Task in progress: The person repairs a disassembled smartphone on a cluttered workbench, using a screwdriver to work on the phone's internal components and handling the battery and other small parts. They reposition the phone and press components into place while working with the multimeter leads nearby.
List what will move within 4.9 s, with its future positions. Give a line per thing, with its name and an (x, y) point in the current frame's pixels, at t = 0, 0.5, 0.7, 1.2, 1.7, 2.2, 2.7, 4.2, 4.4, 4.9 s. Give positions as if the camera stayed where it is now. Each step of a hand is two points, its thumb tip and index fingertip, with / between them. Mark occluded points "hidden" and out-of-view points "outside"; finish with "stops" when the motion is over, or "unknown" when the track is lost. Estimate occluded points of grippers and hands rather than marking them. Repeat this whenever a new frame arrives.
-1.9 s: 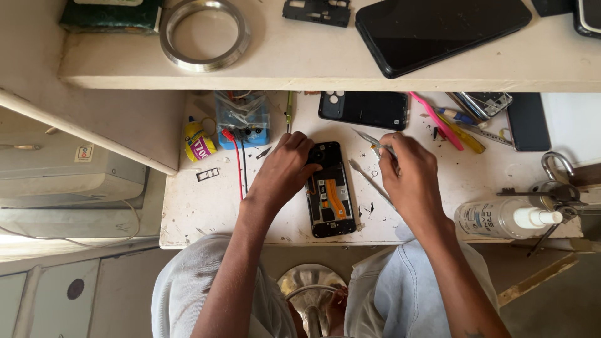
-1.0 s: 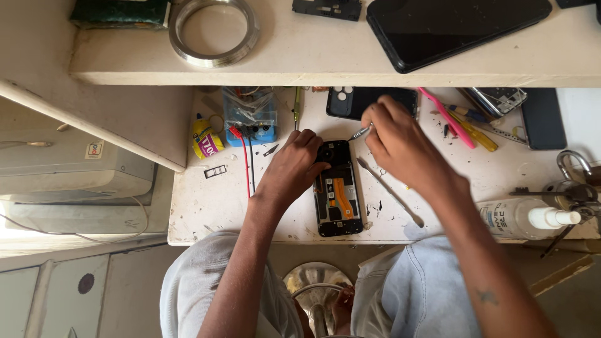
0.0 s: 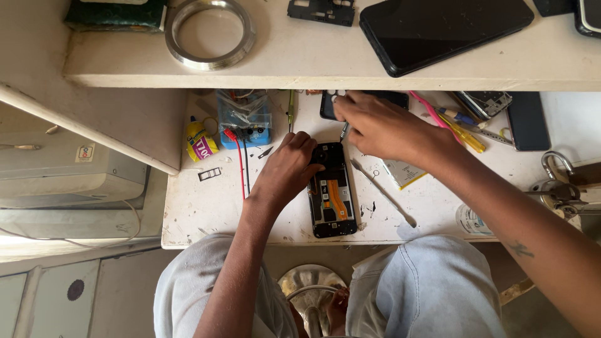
slim metal precision tool: (345, 129) (347, 134) (346, 137) (349, 134) (346, 135) (347, 135) (349, 132) (372, 172) stops
black plastic motherboard cover: (329, 155) (329, 155) (329, 155) (329, 155) (330, 155) (330, 154) (331, 154) (366, 109) stops
disassembled smartphone body: (332, 190) (331, 190) (331, 189) (331, 190) (331, 189) (332, 190) (333, 189) (317, 193) stops
left hand: (320, 170)/(312, 148) (319, 171)/(310, 150) (319, 171)/(310, 150) (319, 171)/(309, 152) (320, 171)/(313, 147) (321, 170)/(314, 150) (323, 169)/(314, 150) (361, 123)/(360, 96) (359, 120)/(353, 101) (364, 121)/(359, 102)
right hand: (348, 130)/(341, 118) (347, 118)/(362, 124) (348, 128)/(369, 131) (349, 120)/(361, 127) (348, 128)/(347, 125) (347, 119)/(357, 122) (352, 122)/(356, 119) (360, 190)/(371, 185) (359, 189)/(370, 188) (362, 190)/(372, 191)

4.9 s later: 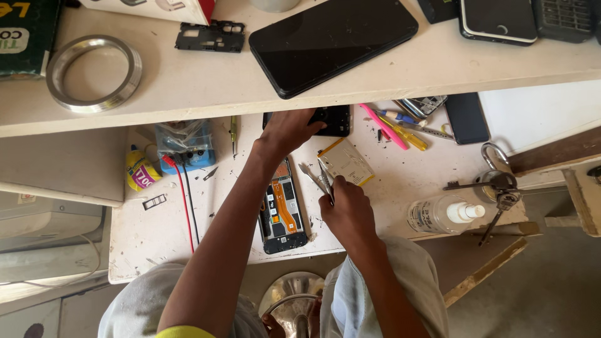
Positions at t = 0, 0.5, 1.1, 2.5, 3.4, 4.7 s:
slim metal precision tool: (327, 180) (323, 177) (313, 174) stops
white and yellow phone battery: (347, 162) (347, 162) (340, 157) (338, 175) (282, 216) (290, 215)
disassembled smartphone body: (281, 205) (281, 205) (286, 197) (288, 195) (289, 193) (292, 192)
left hand: (322, 127)/(316, 108) (315, 126)/(307, 107) (283, 225)/(277, 201) (271, 184)/(271, 188) (278, 188)/(278, 181) (274, 199)/(266, 203)
right hand: (326, 196)/(336, 196) (328, 188)/(336, 191) (336, 168)/(346, 169) (365, 161)/(366, 159) (286, 231)/(302, 196) (301, 227)/(317, 201)

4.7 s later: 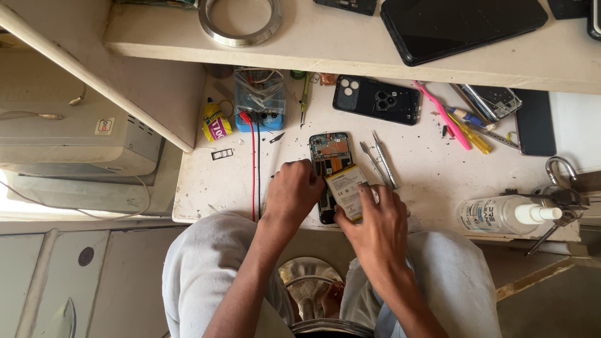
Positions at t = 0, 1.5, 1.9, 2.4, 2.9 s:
white and yellow phone battery: (350, 191) (336, 182) (336, 177) (336, 181) (332, 181)
left hand: (318, 178)/(308, 181) (316, 173)/(307, 165) (328, 187)/(325, 154) (313, 194)/(326, 170) (315, 198)/(328, 175)
right hand: (341, 209)/(362, 187) (337, 207)/(343, 183) (339, 202)/(346, 181) (355, 182)/(346, 149) (349, 184)/(344, 151)

